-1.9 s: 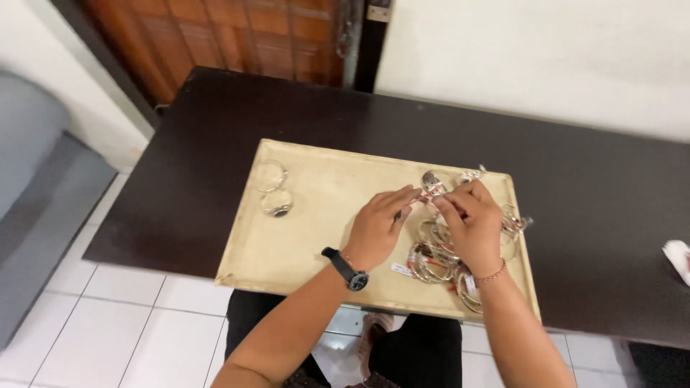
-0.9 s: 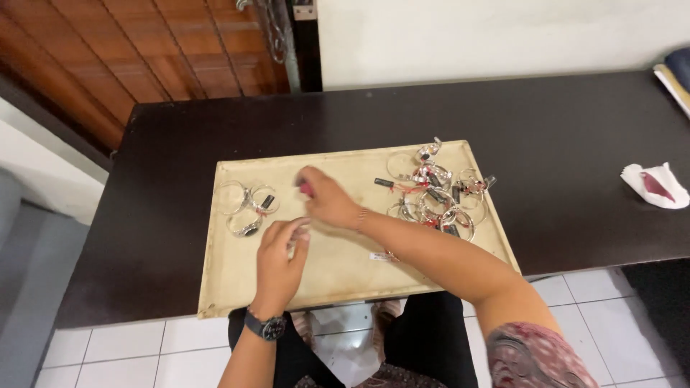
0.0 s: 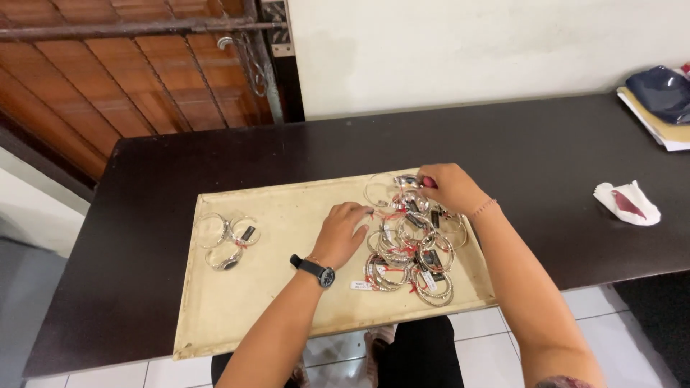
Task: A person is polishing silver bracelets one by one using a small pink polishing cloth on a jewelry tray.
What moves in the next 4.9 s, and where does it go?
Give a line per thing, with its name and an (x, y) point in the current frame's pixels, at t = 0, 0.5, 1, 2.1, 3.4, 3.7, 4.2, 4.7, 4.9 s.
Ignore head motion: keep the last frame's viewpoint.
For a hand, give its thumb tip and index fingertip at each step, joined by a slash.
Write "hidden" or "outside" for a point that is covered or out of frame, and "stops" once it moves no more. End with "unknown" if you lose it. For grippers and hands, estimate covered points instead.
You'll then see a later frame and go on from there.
small pink polishing cloth: (428, 182) hidden hidden (365, 191) (358, 196) (356, 209) (356, 202) (356, 201) (361, 194)
wide silver cuff bracelet: (409, 181) (446, 159) (417, 165) (352, 198) (346, 202) (349, 211) (346, 205) (343, 200) (342, 194)
left hand: (365, 227)/(371, 212) (365, 226)/(371, 212) (365, 211)/(371, 197) (341, 197)/(353, 200) (341, 194)/(347, 207) (346, 197)/(348, 205) (340, 192)/(355, 193) (340, 193)/(346, 185) (340, 200)/(342, 178)
right hand: (423, 192)/(422, 185) (454, 178)/(453, 177) (418, 192)/(424, 198) (367, 189)/(370, 182) (357, 200)/(356, 189) (347, 220)/(350, 213) (350, 208)/(357, 207) (351, 205)/(356, 205) (358, 196)/(363, 198)

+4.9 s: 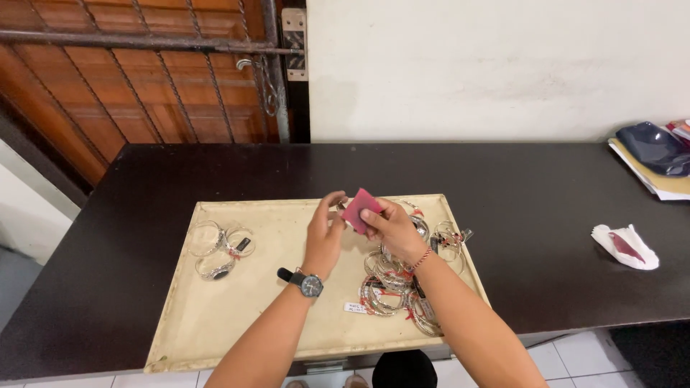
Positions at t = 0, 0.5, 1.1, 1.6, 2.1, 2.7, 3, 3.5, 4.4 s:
small pink polishing cloth: (361, 211) (359, 214) (367, 204) (351, 210) (356, 221) (350, 221) (353, 225) (354, 223) (351, 215)
wide silver cuff bracelet: (343, 208) (340, 209) (348, 217) (341, 218) (346, 221) (346, 223) (347, 226) (349, 225) (346, 220)
left hand: (340, 215)/(343, 193) (341, 211)/(344, 192) (333, 215)/(341, 198) (326, 213)/(335, 197) (334, 216)/(346, 205) (347, 208)/(347, 224) (348, 213)/(353, 212) (345, 210)/(350, 212) (334, 204)/(337, 207)

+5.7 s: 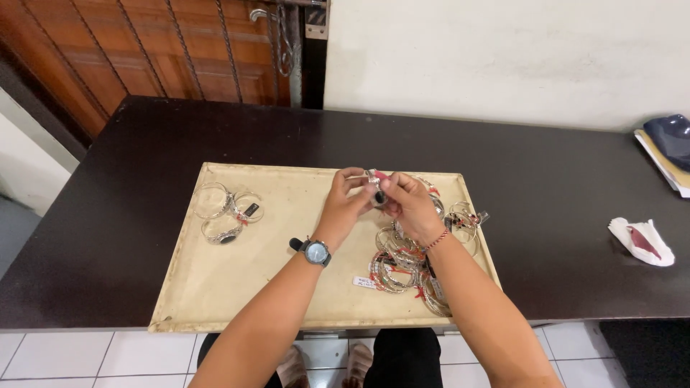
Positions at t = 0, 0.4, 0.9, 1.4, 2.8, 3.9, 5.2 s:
left hand: (373, 184)/(362, 174) (362, 178)/(363, 180) (372, 188)/(374, 196) (373, 198)/(374, 199) (362, 179)/(364, 177) (372, 187)/(372, 189) (354, 171)/(359, 183)
right hand: (381, 182)/(389, 192) (387, 191)/(379, 187) (384, 180)/(384, 187) (386, 181)/(390, 187) (377, 187)/(382, 193) (377, 183)/(382, 191) (378, 196)/(380, 193)

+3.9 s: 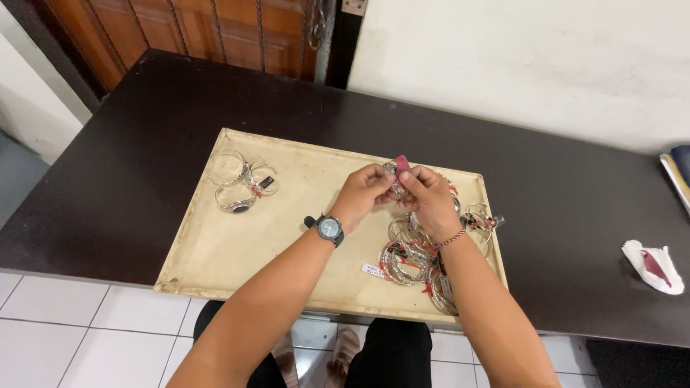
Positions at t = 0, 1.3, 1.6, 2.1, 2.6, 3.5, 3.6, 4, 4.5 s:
small pink polishing cloth: (402, 169) (399, 172) (387, 171) (396, 189) (396, 191) (396, 199) (401, 195) (399, 196) (401, 191)
wide silver cuff bracelet: (394, 181) (389, 178) (377, 176) (382, 184) (381, 179) (383, 185) stops
left hand: (394, 176)/(392, 179) (378, 158)/(382, 171) (367, 154)/(370, 169) (377, 163)/(380, 174) (376, 161)/(377, 172) (380, 162)/(385, 171) (389, 166)/(395, 178) stops
right hand: (400, 173)/(403, 181) (399, 186)/(402, 183) (393, 186)/(398, 171) (388, 189)/(393, 171) (389, 186)/(392, 176) (390, 185)/(393, 192) (398, 178)/(399, 189) stops

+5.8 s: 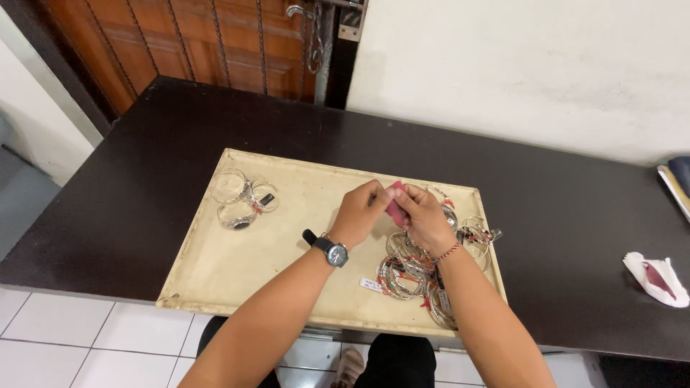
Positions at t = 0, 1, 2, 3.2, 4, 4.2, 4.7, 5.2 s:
small pink polishing cloth: (396, 204) (380, 206) (384, 207) (387, 208) (388, 207) (388, 209) (383, 210) (383, 213)
wide silver cuff bracelet: (383, 198) (366, 202) (371, 205) hidden hidden (371, 198) (370, 202) (368, 206)
left hand: (394, 189)/(387, 204) (363, 173)/(367, 200) (369, 176)/(373, 201) (385, 184)/(376, 201) (386, 188)/(381, 206) (364, 174)/(371, 196) (380, 183)/(375, 211) (369, 177)/(366, 206)
right hand: (390, 189)/(394, 201) (380, 204)/(384, 203) (380, 205)/(384, 207) (381, 208)/(386, 209) (380, 204)/(384, 208) (385, 205)/(384, 202) (381, 208)/(387, 211) (381, 212)/(383, 210)

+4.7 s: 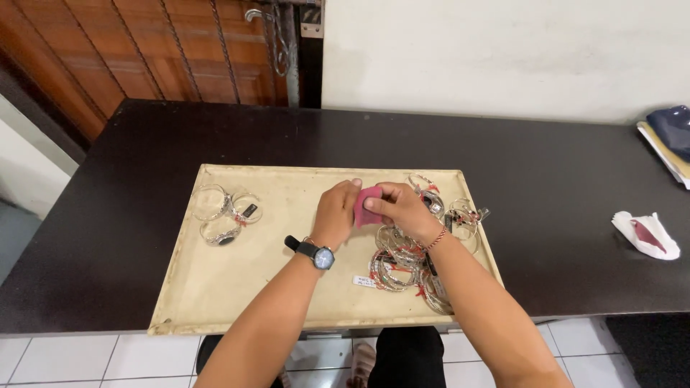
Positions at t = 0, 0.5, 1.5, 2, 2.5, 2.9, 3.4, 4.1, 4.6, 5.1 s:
left hand: (359, 180)/(359, 208) (349, 175)/(349, 204) (354, 178)/(353, 209) (355, 178)/(353, 206) (336, 169)/(346, 200) (337, 171)/(346, 197) (344, 178)/(349, 204) (337, 170)/(347, 184) (342, 171)/(353, 191) (338, 172)/(348, 194)
right hand: (365, 204)/(371, 206) (365, 208)/(367, 206) (362, 206)/(367, 209) (362, 201)/(367, 207) (362, 199)/(367, 204) (362, 198)/(368, 202) (359, 205)/(366, 204) (363, 197)/(366, 197) (379, 193)/(371, 190) (366, 198)/(365, 191)

